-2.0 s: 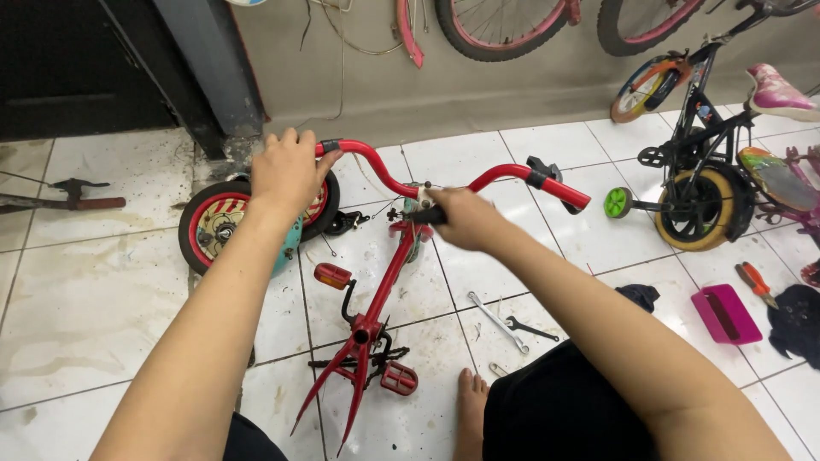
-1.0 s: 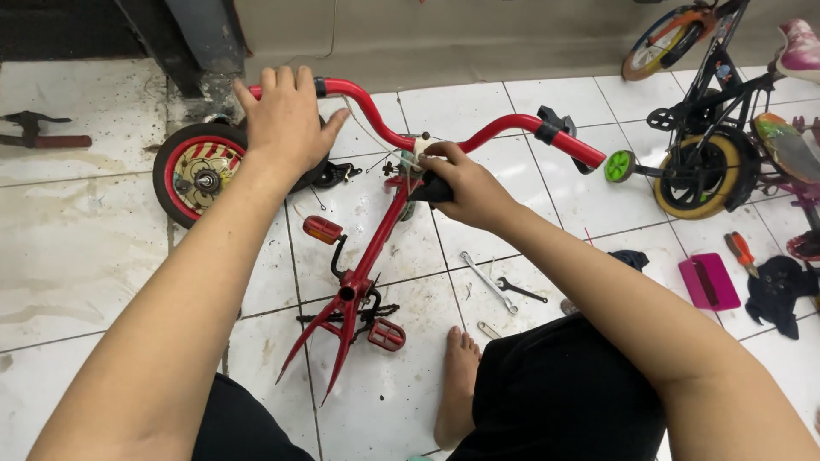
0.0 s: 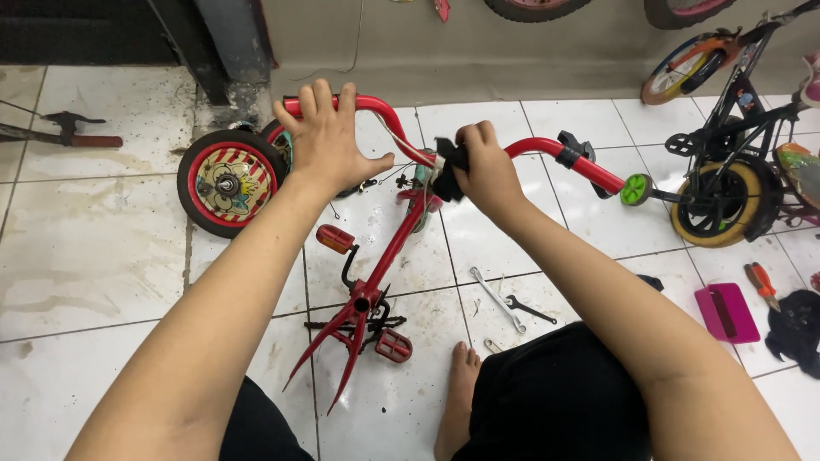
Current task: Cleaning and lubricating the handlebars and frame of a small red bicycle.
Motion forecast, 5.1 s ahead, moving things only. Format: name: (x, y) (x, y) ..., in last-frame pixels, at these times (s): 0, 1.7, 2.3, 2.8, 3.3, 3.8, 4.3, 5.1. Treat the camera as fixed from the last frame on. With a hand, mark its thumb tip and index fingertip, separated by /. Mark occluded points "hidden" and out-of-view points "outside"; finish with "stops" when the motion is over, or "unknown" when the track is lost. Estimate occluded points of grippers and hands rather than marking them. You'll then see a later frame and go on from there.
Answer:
black wiping cloth: (447, 169) (429, 336) stops
blue and yellow spray can: hidden (590, 319) (603, 325) (690, 242) (584, 199) (574, 216) (571, 218) (566, 218)
left hand: (391, 159)/(341, 86) (356, 111)/(339, 102) (343, 116)/(335, 97) (398, 116)/(349, 90) (386, 134)/(350, 86) (368, 141)/(353, 75) stops
right hand: (461, 165)/(461, 141) (518, 305)/(532, 282) (596, 324)/(624, 320) (708, 236)/outside (573, 150)/(612, 101) (537, 189)/(551, 146) (535, 193)/(550, 151) (533, 193)/(543, 154)

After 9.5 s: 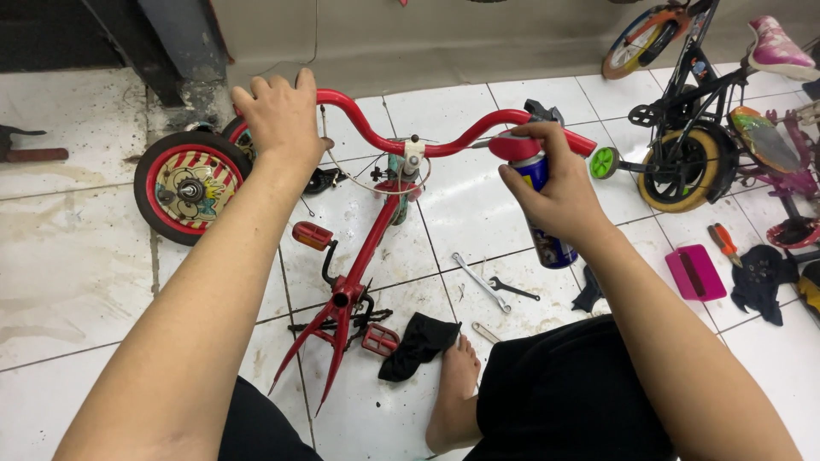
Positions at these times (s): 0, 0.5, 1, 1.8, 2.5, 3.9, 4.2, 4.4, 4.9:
small red bicycle frame with handlebars: (383, 220) (384, 215) (384, 217) (383, 219) (374, 227) (363, 248) (367, 245) (364, 246) (361, 240)
blue and yellow spray can: (539, 201) (717, 118) (552, 239) (518, 248) stops
left hand: (323, 141)/(293, 89) (326, 140)/(294, 93) (328, 145)/(299, 95) (329, 145)/(299, 93) (350, 143)/(308, 83) (314, 348)/(275, 317) (300, 341)/(278, 303) (298, 337)/(278, 301) (284, 340)/(272, 298)
right hand: (504, 172)/(518, 131) (804, 73)/outside (554, 227)/(575, 221) (550, 208)/(589, 187) (527, 125)/(551, 112) (502, 182)/(498, 161) (497, 203)/(488, 160) (490, 201)/(470, 161) (444, 180)/(463, 184)

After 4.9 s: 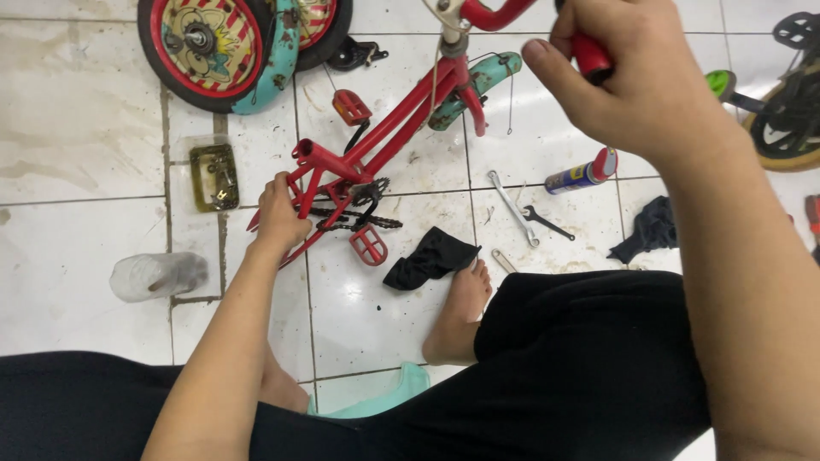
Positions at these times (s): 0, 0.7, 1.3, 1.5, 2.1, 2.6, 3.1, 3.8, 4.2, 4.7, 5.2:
small red bicycle frame with handlebars: (397, 125) (413, 152) (408, 165) (467, 117) (432, 148) (438, 98) (434, 95) (429, 109) stops
blue and yellow spray can: (579, 174) (579, 174) (579, 174) (579, 174) (579, 174) (579, 174) (580, 164) (527, 221) stops
left hand: (299, 225)/(290, 178) (294, 247)/(283, 201) (360, 62)/(411, 101) (435, 84)/(440, 101) (412, 143)/(394, 137) (402, 151)/(383, 118) (394, 158)/(374, 120) (372, 185)/(357, 138) (369, 190)/(359, 142) stops
right hand: (534, 49)/(563, 60) (493, 31)/(526, 60) (385, 174)/(416, 104) (380, 213)/(382, 101) outside (578, 180)/(628, 143) (577, 160)/(618, 139) (515, 216)/(539, 193) stops

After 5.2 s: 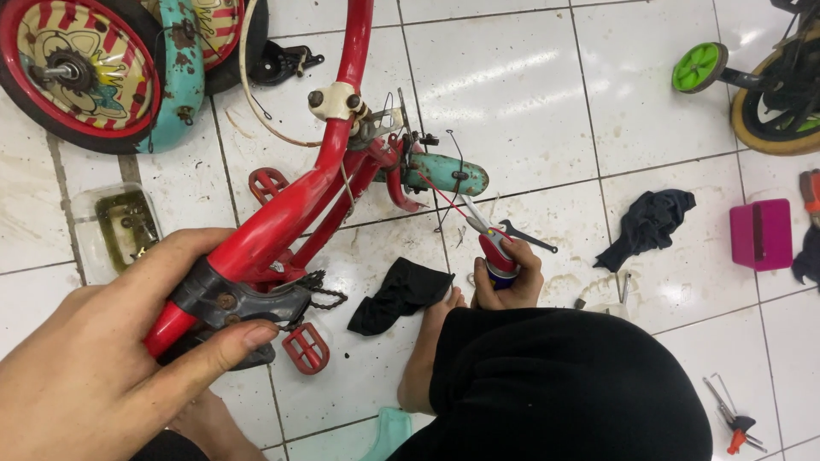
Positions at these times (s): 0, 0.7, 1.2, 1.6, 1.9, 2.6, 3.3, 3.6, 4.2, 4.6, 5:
small red bicycle frame with handlebars: (345, 192) (346, 195) (348, 196) (349, 197) (344, 199) (341, 219) (310, 282) (292, 387) (290, 323) (330, 256) (321, 266)
blue and yellow spray can: (498, 261) (499, 260) (496, 261) (499, 260) (531, 263) (586, 227) (582, 237) stops
left hand: (257, 340)/(240, 248) (255, 346)/(239, 254) (257, 349)/(244, 254) (259, 344)/(247, 253) (275, 314)/(252, 240) (279, 329)/(252, 231) (300, 432)/(286, 311) outside/(376, 379) (268, 312)/(236, 232) (269, 259)/(255, 232) (256, 287)/(259, 266)
right hand: (481, 265)/(507, 244) (484, 260)/(511, 239) (479, 260)/(504, 241) (484, 256)/(508, 240) (520, 252)/(554, 232) (575, 215)/(601, 206) (689, 182)/(723, 164) (559, 304)/(516, 258) (420, 294)/(405, 268) (500, 246)/(491, 176) (523, 210)/(535, 170)

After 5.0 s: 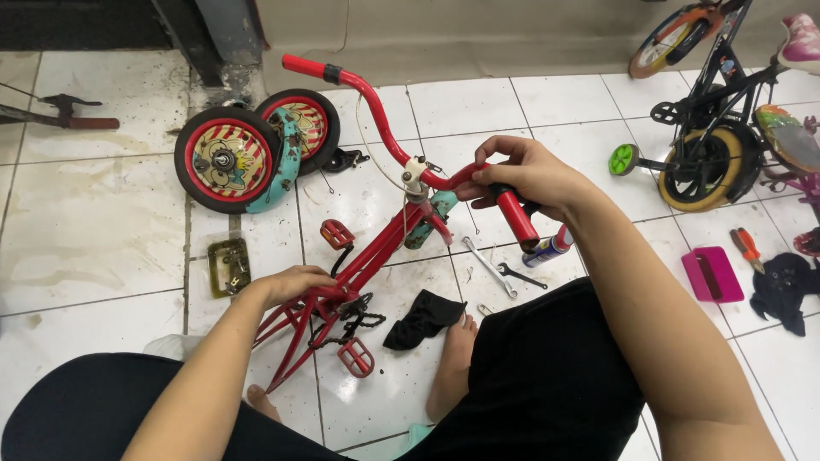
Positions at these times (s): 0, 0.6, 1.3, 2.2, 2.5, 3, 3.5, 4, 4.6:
small red bicycle frame with handlebars: (384, 243) (388, 218) (382, 219) (384, 209) (370, 226) (376, 222) (381, 217) (386, 222) (376, 240)
black wiping cloth: (423, 319) (423, 319) (408, 325) (351, 232) (373, 209) (381, 209) (359, 236) (359, 268) (391, 224)
left hand: (336, 280)/(331, 281) (344, 265)/(341, 252) (336, 269)/(344, 250) (328, 268)/(328, 247) (328, 271)/(331, 251) (326, 272)/(334, 251) (327, 273)/(334, 254) (329, 276)/(338, 255) (341, 294)/(331, 278)
right hand: (479, 173)/(481, 160) (510, 148)/(504, 131) (437, 335)/(416, 317) (361, 249)/(353, 231) (383, 226)/(377, 210) (387, 229)/(383, 209) (371, 254)/(361, 233) (363, 277)/(352, 261) (407, 234)/(398, 215)

